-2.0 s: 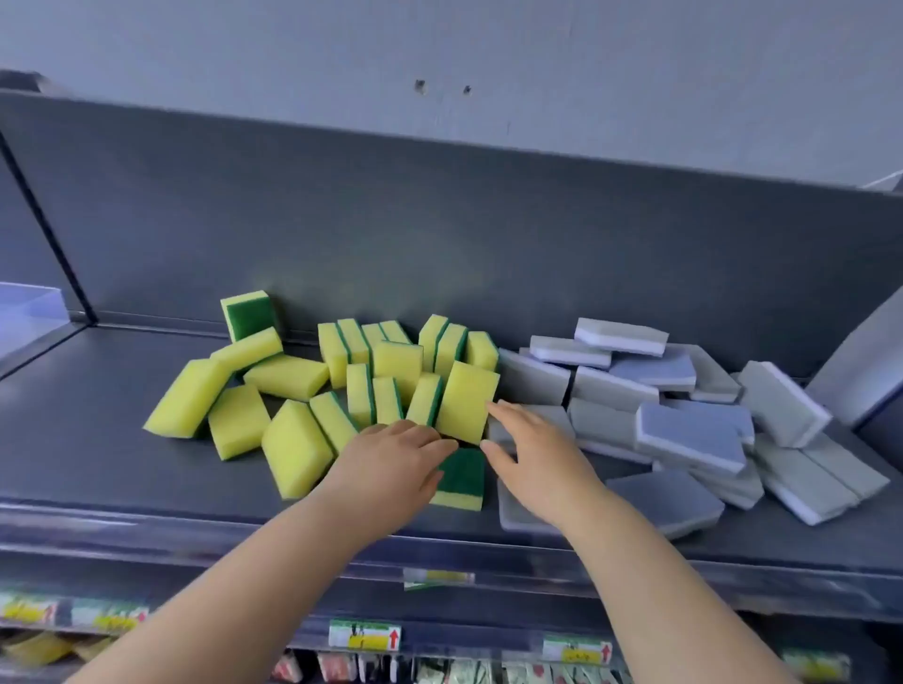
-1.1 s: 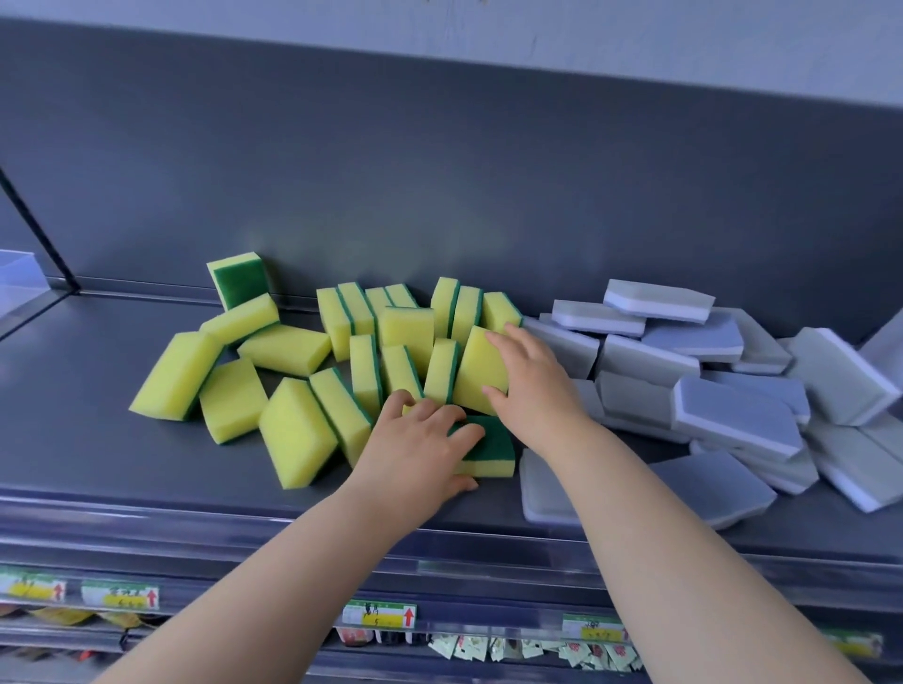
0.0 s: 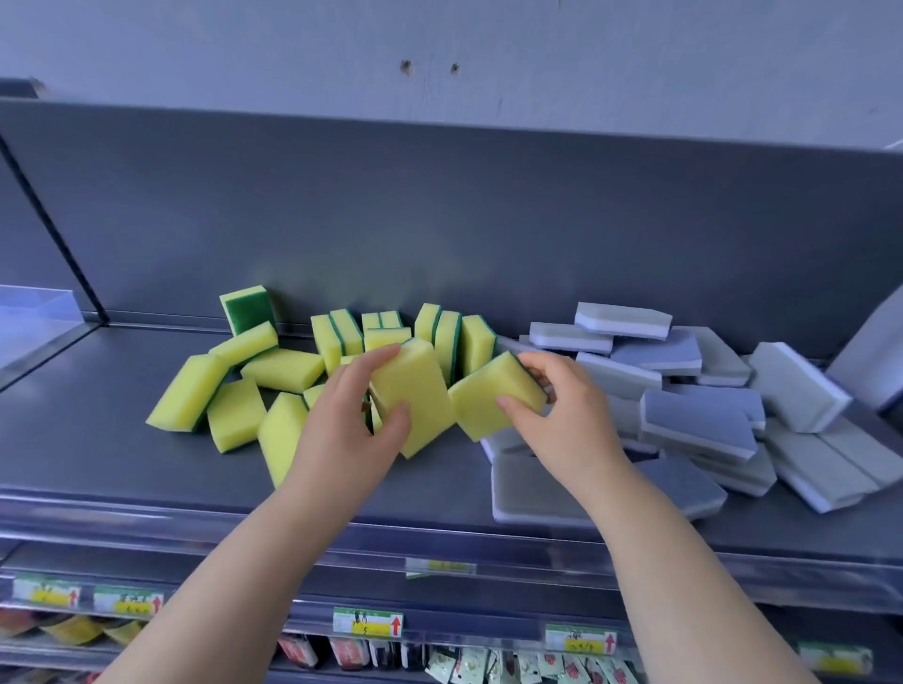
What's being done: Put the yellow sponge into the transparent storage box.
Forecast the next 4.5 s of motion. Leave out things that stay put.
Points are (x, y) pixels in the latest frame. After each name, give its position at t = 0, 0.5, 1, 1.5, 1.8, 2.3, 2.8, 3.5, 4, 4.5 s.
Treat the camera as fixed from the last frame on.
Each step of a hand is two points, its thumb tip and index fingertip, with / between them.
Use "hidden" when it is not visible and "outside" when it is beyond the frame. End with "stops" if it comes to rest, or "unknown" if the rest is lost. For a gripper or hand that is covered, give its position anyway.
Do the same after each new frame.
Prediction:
yellow sponge with green scouring side: (495, 396) (380, 457) outside outside outside outside outside outside outside outside
yellow sponge with green scouring side: (412, 396) (284, 493) outside outside outside outside outside outside outside outside
left hand: (403, 403)/(404, 346) (284, 509)/(293, 437) outside outside outside outside outside outside outside outside
right hand: (498, 395)/(509, 356) (382, 470)/(365, 419) outside outside outside outside outside outside outside outside

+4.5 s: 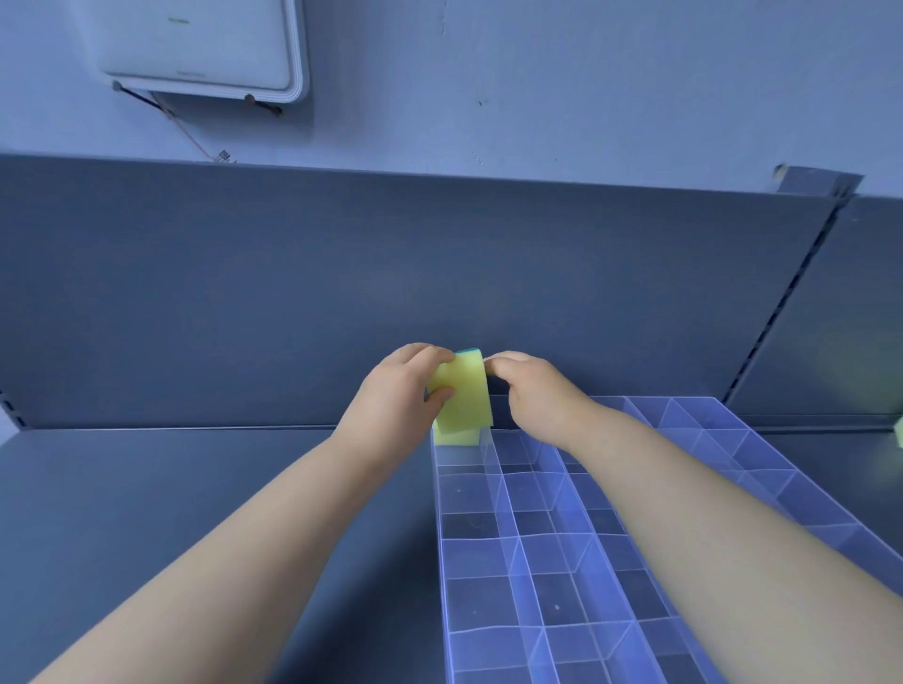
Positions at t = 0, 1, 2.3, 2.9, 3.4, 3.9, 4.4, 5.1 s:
yellow sponge with green scouring side: (457, 436) hidden (455, 380) (458, 387) stops
yellow sponge with green scouring side: (461, 391) (462, 397) (464, 427) (471, 428) stops
left hand: (446, 385)/(450, 355) (433, 394)/(441, 384) (431, 442)/(455, 410) (632, 460)/(633, 405) outside outside outside outside
right hand: (528, 386)/(476, 369) (528, 389)/(480, 378) (506, 397)/(459, 384) (654, 465)/(628, 428) outside outside outside outside

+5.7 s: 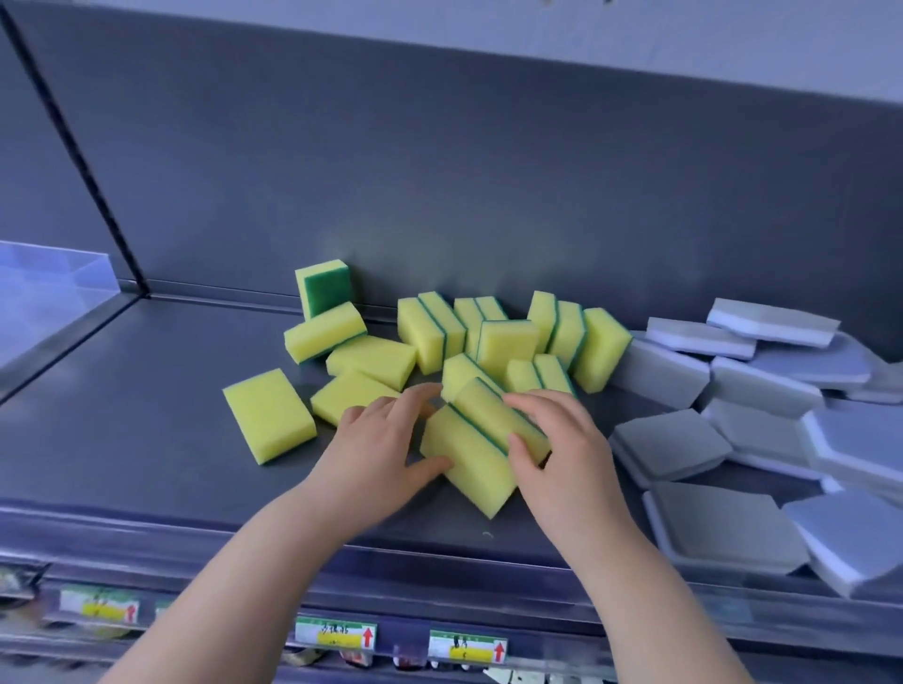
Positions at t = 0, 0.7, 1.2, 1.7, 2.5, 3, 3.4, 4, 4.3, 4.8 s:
yellow sponge with green scouring side: (468, 460) (507, 463) (457, 451) (217, 496) outside outside outside outside outside outside
yellow sponge with green scouring side: (499, 419) (560, 442) (557, 476) (348, 508) outside outside outside outside outside outside
left hand: (458, 449)/(446, 376) (503, 459)/(521, 409) (467, 474)/(476, 415) (215, 536)/(228, 462) outside outside outside outside outside outside
right hand: (515, 433)/(500, 394) (559, 452)/(566, 404) (562, 481)/(559, 415) (366, 507)/(375, 440) outside outside outside outside outside outside

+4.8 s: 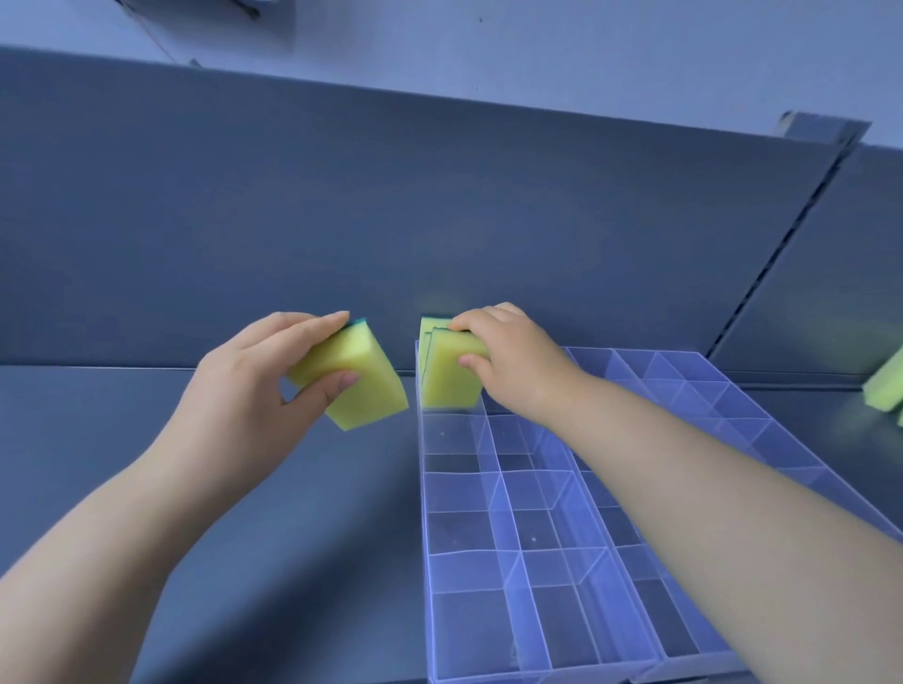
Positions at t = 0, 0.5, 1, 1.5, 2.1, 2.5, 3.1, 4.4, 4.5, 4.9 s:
yellow sponge with green scouring side: (353, 375) (346, 373) (439, 364) (446, 385) (450, 412) (450, 413) (511, 477) hidden hidden hidden
yellow sponge with green scouring side: (453, 369) (447, 386) (448, 411) (474, 370) (446, 360) (452, 358) (520, 427) hidden hidden hidden
left hand: (351, 376)/(351, 321) (345, 372)/(343, 316) (438, 354)/(438, 321) (436, 373)/(445, 333) (441, 402)/(438, 398) (455, 397)/(450, 373) (749, 572)/(685, 492) outside outside outside
right hand: (462, 349)/(451, 319) (456, 373)/(455, 353) (510, 354)/(459, 327) (516, 357)/(463, 338) (507, 362)/(456, 341) (508, 371)/(457, 349) (775, 525)/(726, 456) outside outside outside

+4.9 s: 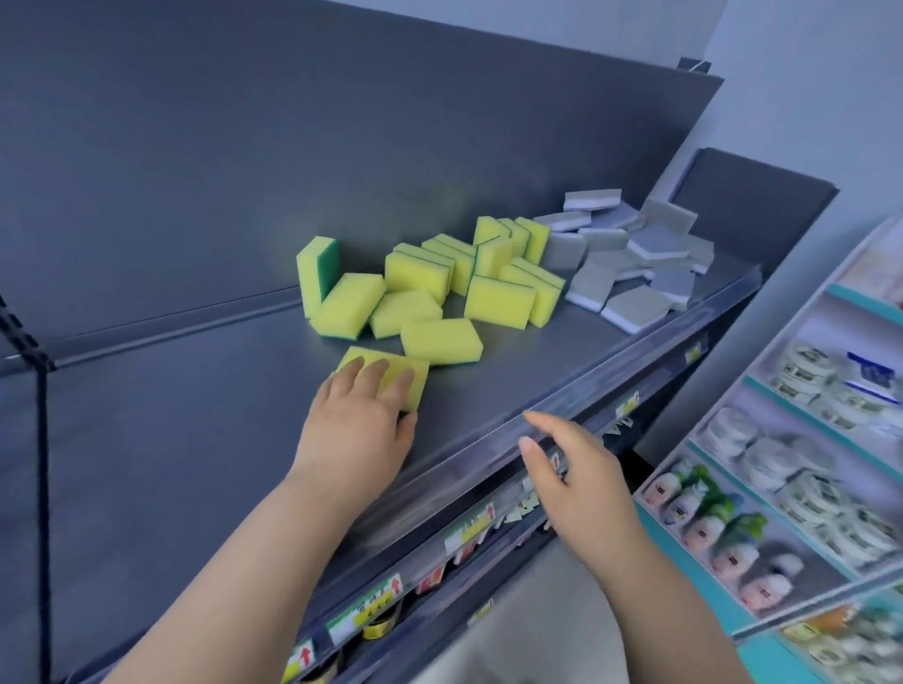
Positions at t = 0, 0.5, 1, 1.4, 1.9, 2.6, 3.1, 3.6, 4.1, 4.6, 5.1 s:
yellow sponge with green scouring side: (384, 378) (448, 364) (455, 354) (470, 336) (449, 330) (508, 319) (499, 311) (529, 317) (507, 323) (283, 659) hidden
yellow sponge with green scouring side: (499, 302) (499, 302) (495, 292) (524, 276) (543, 268) (526, 298) (538, 292) (545, 306) (533, 312) (397, 494) hidden
left hand: (397, 437)/(391, 395) (455, 349)/(437, 347) (472, 342)/(421, 307) (470, 347)/(454, 295) (449, 332)/(432, 286) (508, 323)/(498, 280) (500, 313)/(487, 268) (544, 314)/(516, 283) (514, 324)/(493, 303) (316, 655)/(260, 568) unknown
right hand: (522, 438)/(517, 406) (517, 297)/(507, 273) (512, 300)/(493, 271) (541, 276)/(535, 253) (570, 261)/(560, 256) (534, 312)/(520, 258) (544, 300)/(561, 246) (542, 305)/(550, 277) (538, 310)/(521, 280) (427, 512)/(385, 452) unknown

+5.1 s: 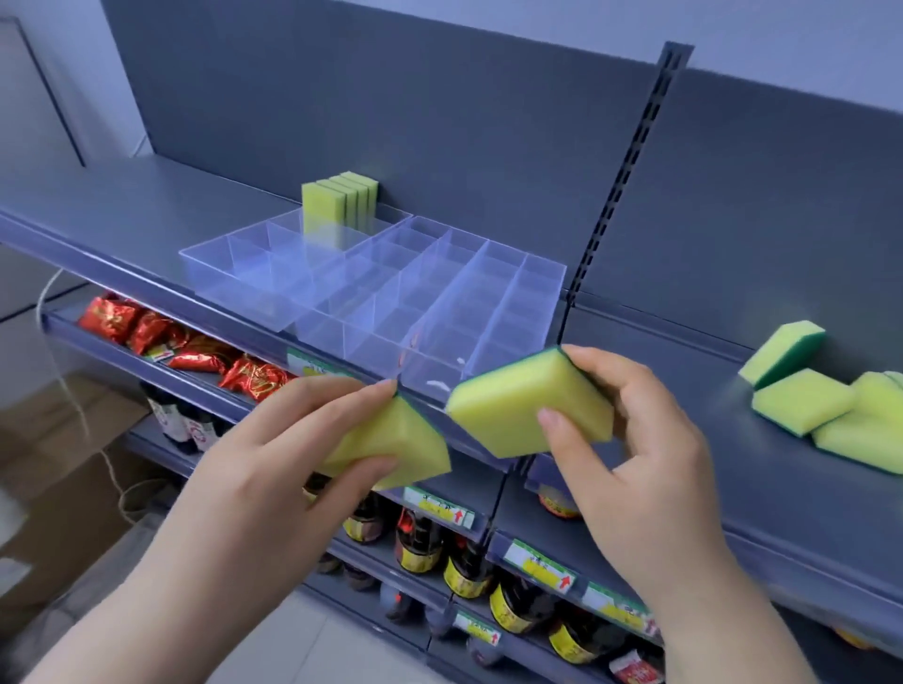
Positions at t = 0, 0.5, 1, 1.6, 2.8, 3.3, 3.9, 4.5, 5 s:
yellow sponge with green scouring side: (391, 441) (329, 232) (250, 177) (226, 162) (215, 158) (271, 183) (291, 211) (285, 218) (269, 199)
yellow sponge with green scouring side: (529, 405) (425, 189) (290, 121) (278, 157) (289, 204) (277, 219) (299, 174) (293, 176) (269, 157)
left hand: (388, 456)/(390, 386) (330, 236)/(338, 204) (245, 187)/(252, 153) (221, 163)/(231, 142) (212, 158)/(227, 133) (267, 181)/(281, 157) (285, 199)/(310, 185) (276, 202)/(300, 212) (258, 193)/(291, 197)
right hand: (551, 413)/(557, 351) (440, 210)/(443, 166) (312, 136)/(311, 101) (308, 167)/(312, 142) (307, 213)/(317, 199) (329, 187)/(323, 188) (341, 197)/(320, 195) (333, 203)/(315, 197) (300, 193)/(309, 184)

